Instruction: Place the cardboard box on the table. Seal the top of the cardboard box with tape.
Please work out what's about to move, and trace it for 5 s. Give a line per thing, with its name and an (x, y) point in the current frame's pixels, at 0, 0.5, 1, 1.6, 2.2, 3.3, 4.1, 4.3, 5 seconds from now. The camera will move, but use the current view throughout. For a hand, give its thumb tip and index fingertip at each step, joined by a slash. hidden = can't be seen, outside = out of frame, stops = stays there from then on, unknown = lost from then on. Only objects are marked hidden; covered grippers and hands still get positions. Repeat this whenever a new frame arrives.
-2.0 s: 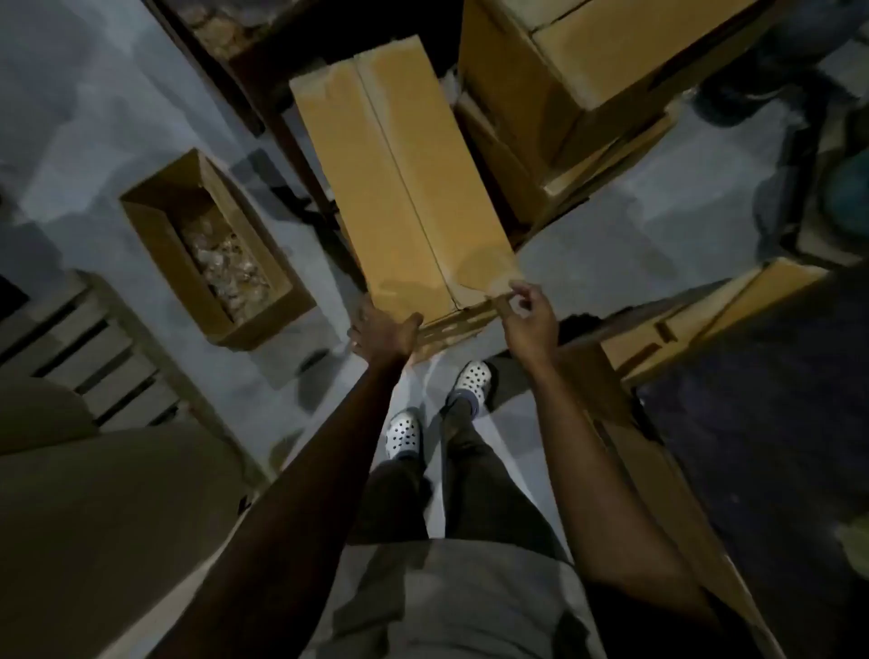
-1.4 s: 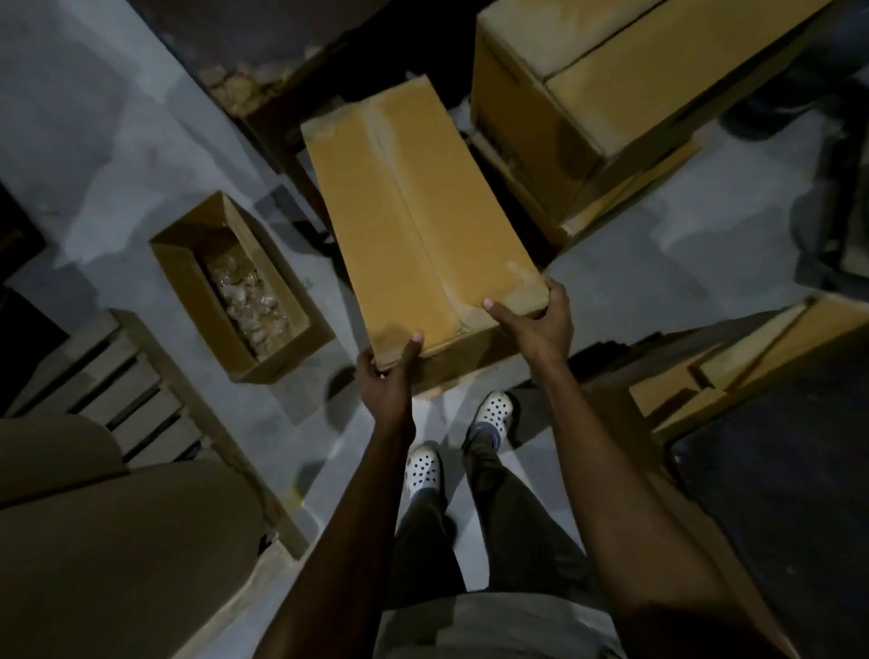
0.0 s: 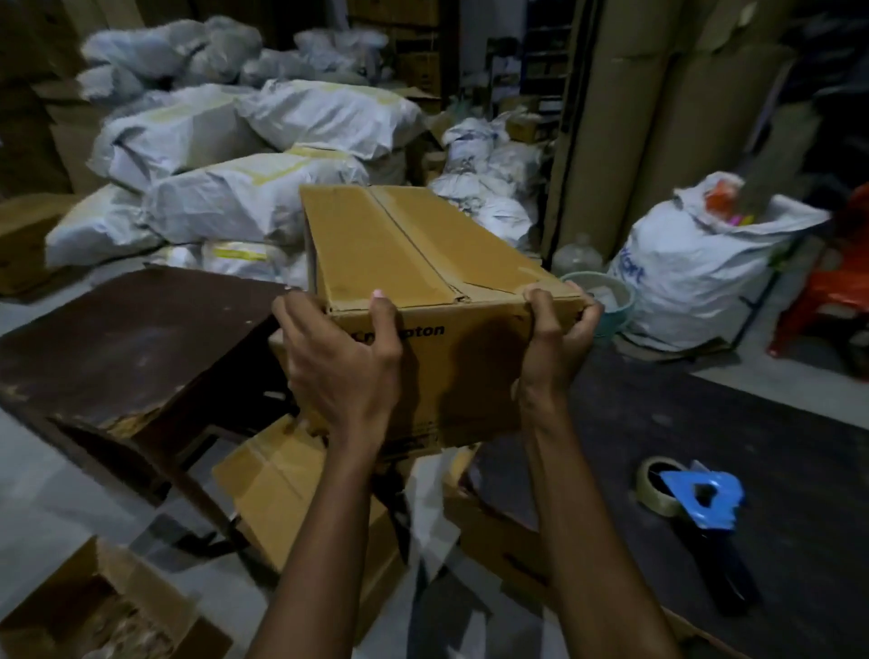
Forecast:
brown Crompton cardboard box: (428, 306) (587, 379) (634, 386) (624, 396) stops
blue tape dispenser with clear tape roll: (699, 510) (699, 510) (699, 510) (743, 521) hidden (808, 493) (699, 367) (684, 340) (676, 328)
left hand: (373, 291)/(328, 316) (548, 403)/(520, 411) (559, 431)/(541, 428) (636, 469)/(615, 451) (792, 476)/(774, 456) (684, 461)/(682, 463) (647, 357)/(651, 362) (621, 329)/(627, 328) (656, 287)/(655, 287)
right hand: (536, 286)/(563, 283) (654, 432)/(687, 435) (669, 477)/(708, 488) (744, 568)/(784, 574) unknown

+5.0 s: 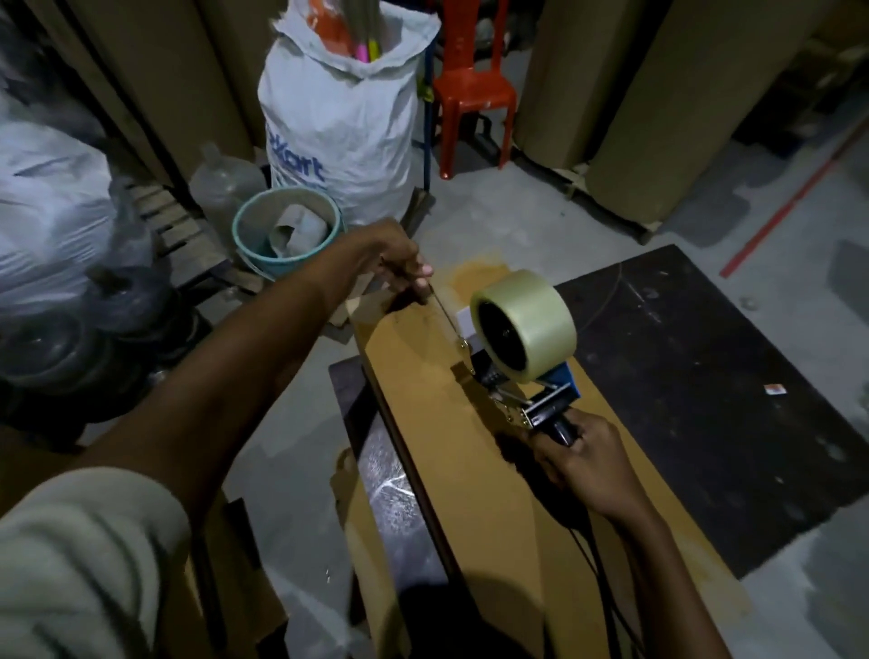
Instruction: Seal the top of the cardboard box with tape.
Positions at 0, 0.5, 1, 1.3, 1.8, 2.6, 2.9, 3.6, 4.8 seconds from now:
blue tape dispenser with clear tape roll: (520, 356) (482, 319) (474, 317) (477, 335) (514, 385) (536, 434) (539, 438) (536, 437) (604, 554)
left hand: (419, 273)/(421, 277) (423, 262)/(416, 262) (431, 260)/(423, 292) (426, 271)/(423, 276) (428, 273)/(428, 276) (462, 356)/(468, 318) (443, 373)/(453, 339) (471, 429)/(478, 403) (518, 509)/(513, 472)
right hand: (530, 433)/(555, 453) (483, 388)/(487, 399) (481, 381)/(493, 401) (488, 399)/(504, 418) (521, 456)/(524, 468) (537, 512)/(553, 531) (543, 515)/(554, 534) (538, 511)/(550, 531) (602, 632)/(614, 657)

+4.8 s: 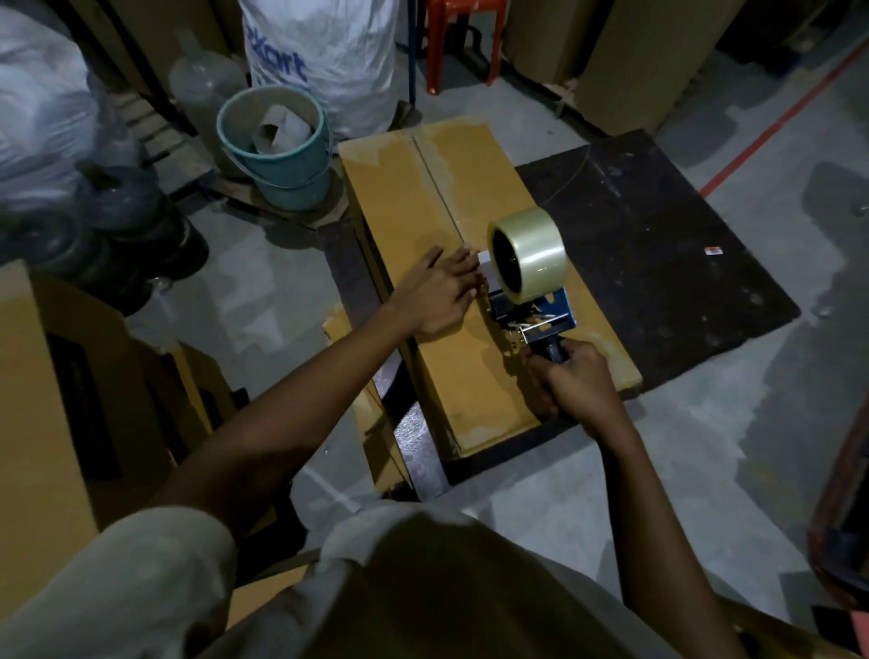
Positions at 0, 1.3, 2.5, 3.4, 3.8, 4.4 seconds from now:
blue tape dispenser with clear tape roll: (530, 285) (577, 334) (602, 398) (610, 492) (607, 480) (662, 465)
left hand: (472, 289)/(472, 274) (497, 356)/(504, 322) (542, 454)/(529, 370) (526, 442)/(558, 396) (553, 419)/(561, 398) (566, 431)/(553, 412)
right hand: (529, 356)/(535, 368) (577, 428)/(582, 435) (601, 501)/(608, 508) (593, 592)/(613, 611) (590, 589)/(596, 587) (636, 543)/(635, 549)

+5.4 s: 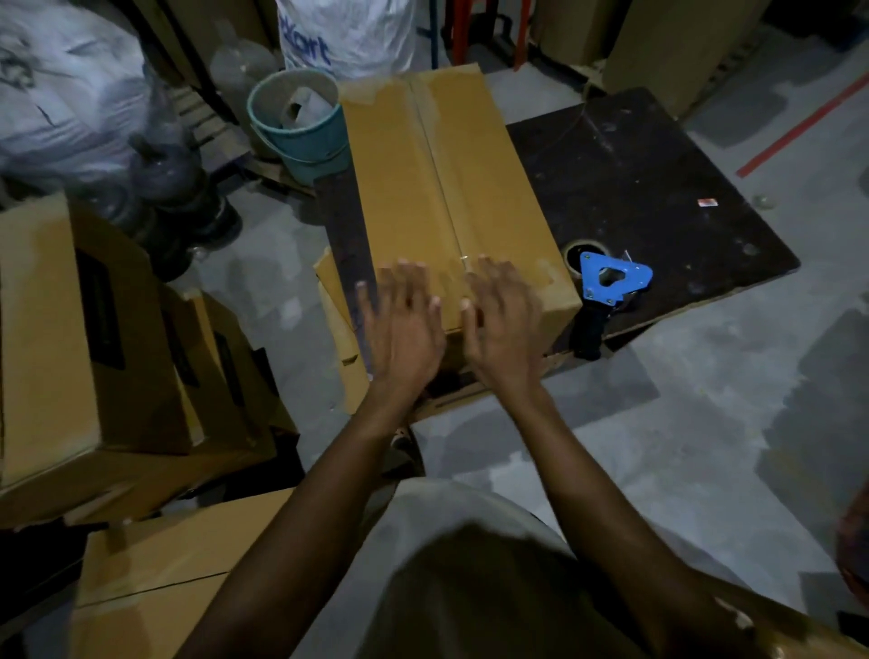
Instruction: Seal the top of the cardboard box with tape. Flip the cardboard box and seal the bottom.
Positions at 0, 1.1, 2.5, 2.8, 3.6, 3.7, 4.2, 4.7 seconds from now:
brown Crompton cardboard box: (445, 211) (445, 211) (445, 211) (445, 211) (451, 199) (451, 195) (417, 184) (432, 195)
left hand: (431, 297)/(411, 268) (391, 203)/(379, 187) (375, 144)/(378, 136) (373, 143)/(373, 134) (424, 96)/(375, 60) (416, 91)/(361, 60) (328, 117)/(254, 111) (407, 168)/(365, 145)
right hand: (472, 297)/(476, 272) (409, 230)/(440, 208) (393, 105)/(415, 99) (390, 123)/(407, 115) (483, 237)/(556, 238) (492, 232)/(566, 233) (510, 156)/(547, 149) (522, 188)/(524, 187)

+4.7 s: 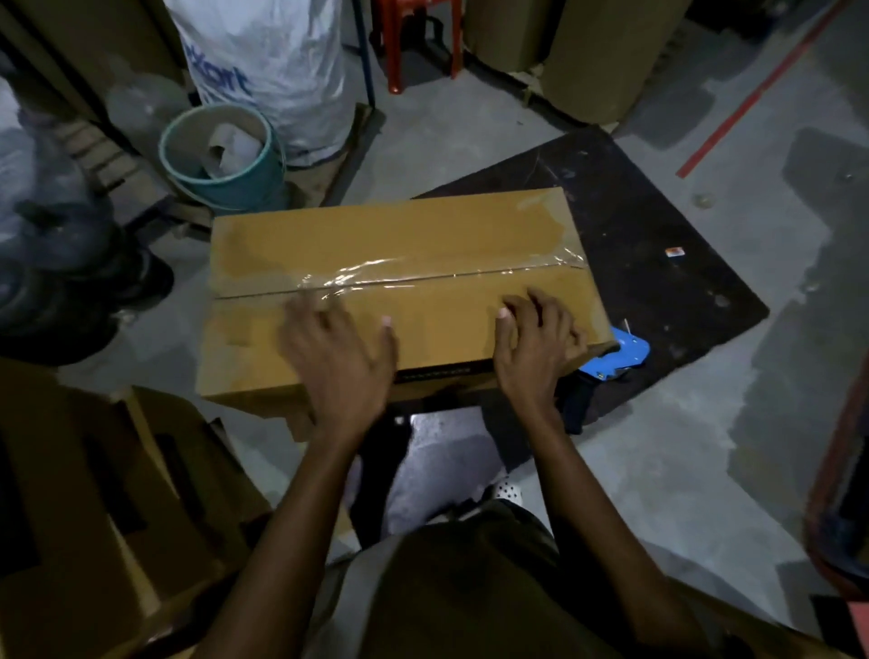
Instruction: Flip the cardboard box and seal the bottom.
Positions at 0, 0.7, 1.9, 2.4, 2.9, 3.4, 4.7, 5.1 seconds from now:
blue tape dispenser with clear tape roll: (611, 356) (623, 346) (762, 443) (768, 472) (759, 477) (760, 478) (644, 238) (626, 226)
left hand: (378, 319)/(322, 290) (583, 376)/(586, 370) (694, 417)/(693, 418) (662, 459)/(653, 438) (655, 501)/(670, 473) (625, 502)/(653, 470) (561, 142)/(558, 122) (558, 153)/(559, 135)
right hand: (509, 310)/(509, 302) (580, 369)/(591, 387) (712, 527)/(703, 506) (699, 558)/(688, 532) (689, 564)/(684, 539) (699, 575)/(695, 553) (647, 302)/(649, 310) (624, 297)/(634, 290)

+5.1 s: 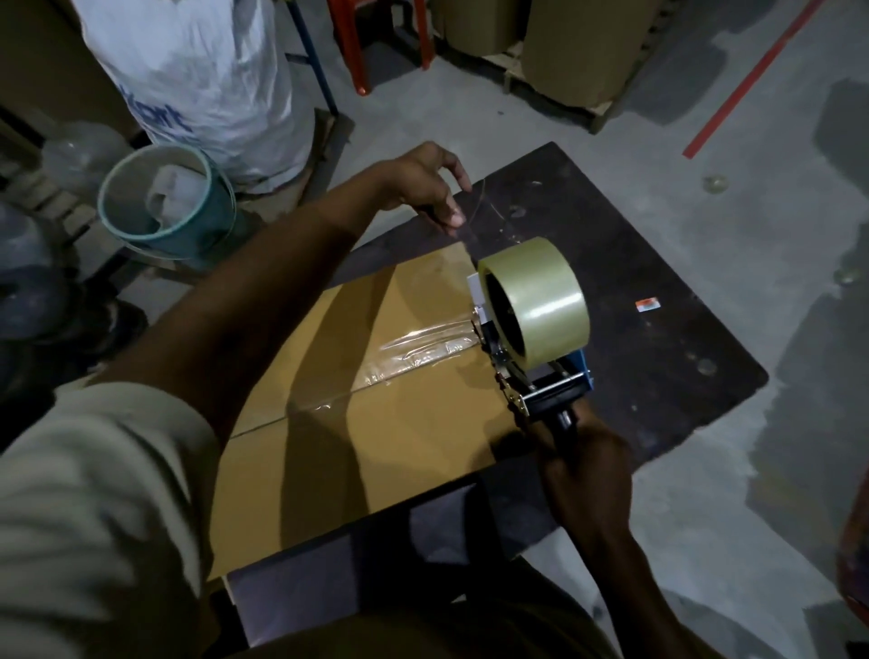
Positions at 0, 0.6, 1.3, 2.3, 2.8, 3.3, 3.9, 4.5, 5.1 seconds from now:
blue tape dispenser with clear tape roll: (532, 333) (532, 330) (534, 350) (601, 494) (600, 496) (586, 497) (592, 493) (609, 540) (617, 533)
left hand: (456, 225)/(461, 197) (430, 211)/(431, 210) (455, 230)/(442, 265) (453, 259)/(445, 248) (504, 320)/(487, 331) (472, 262)/(454, 249) (533, 415)/(530, 400) (546, 419)/(537, 410) (550, 455)/(553, 448)
right hand: (532, 428)/(543, 421) (539, 421)/(548, 416) (547, 440)/(566, 445) (578, 570)/(593, 574) (582, 573)/(600, 581) (575, 580)/(590, 583) (574, 574)/(586, 582) (594, 623)/(613, 627) (576, 600)/(598, 640)

